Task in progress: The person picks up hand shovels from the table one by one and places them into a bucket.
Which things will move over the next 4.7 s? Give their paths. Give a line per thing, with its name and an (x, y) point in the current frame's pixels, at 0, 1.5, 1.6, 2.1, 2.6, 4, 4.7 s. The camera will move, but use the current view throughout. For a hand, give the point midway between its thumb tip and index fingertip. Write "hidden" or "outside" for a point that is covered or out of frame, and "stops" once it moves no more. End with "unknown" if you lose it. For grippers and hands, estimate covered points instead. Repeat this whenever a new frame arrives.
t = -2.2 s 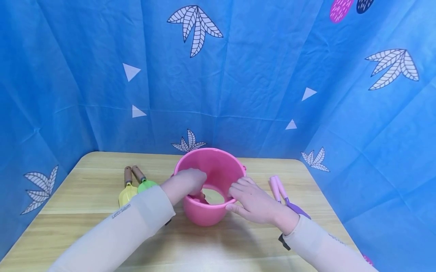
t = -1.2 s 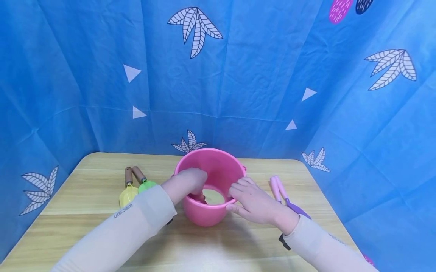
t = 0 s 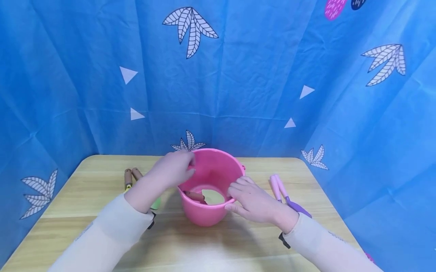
left hand: (191, 170) (132, 161) (132, 161) (127, 165) (128, 175) unknown

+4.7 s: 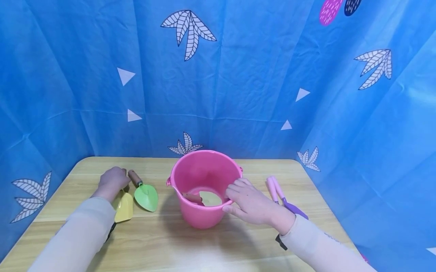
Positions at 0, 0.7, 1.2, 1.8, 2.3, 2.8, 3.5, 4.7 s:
yellow square shovel with wooden handle: (125, 196) (122, 193) (122, 192) (124, 192) (124, 192) (127, 190) (131, 182) (149, 162)
left hand: (121, 180) (118, 171) (118, 166) (121, 170) (120, 171) (120, 173) (122, 163) (142, 145)

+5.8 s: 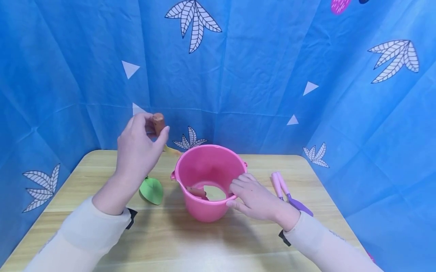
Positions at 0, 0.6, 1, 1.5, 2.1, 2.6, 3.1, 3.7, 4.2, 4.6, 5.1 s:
yellow square shovel with wooden handle: (165, 141) (175, 141) (181, 147) (190, 156) (196, 165) (201, 172) (203, 176) (206, 182) (207, 185) (207, 187) (210, 187)
left hand: (157, 125) (169, 125) (176, 131) (185, 140) (195, 151) (200, 157) (204, 163) (207, 169) (207, 174) (208, 177) (207, 183)

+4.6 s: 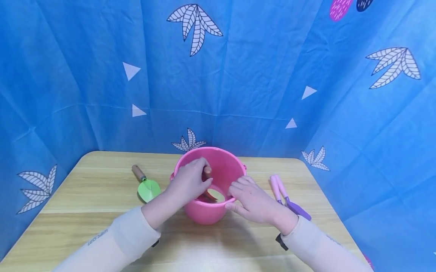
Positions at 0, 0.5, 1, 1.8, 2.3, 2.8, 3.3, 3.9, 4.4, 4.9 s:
left hand: (208, 180) (206, 185) (207, 188) (209, 191) (206, 196) (205, 199) (204, 199) (204, 200) (206, 196) (202, 183)

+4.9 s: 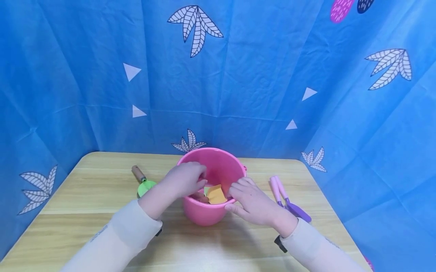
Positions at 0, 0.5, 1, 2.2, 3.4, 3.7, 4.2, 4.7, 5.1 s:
left hand: (202, 184) (194, 168) (181, 158) (151, 157) (145, 164) (143, 167) (141, 172) (136, 172) (138, 176)

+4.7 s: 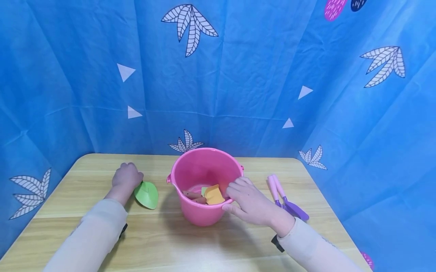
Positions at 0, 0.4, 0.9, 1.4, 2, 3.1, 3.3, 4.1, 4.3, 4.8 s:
left hand: (132, 174) (133, 178) (134, 180) (132, 178) (133, 175) (134, 163) (136, 162) (141, 163) (141, 163) (142, 167)

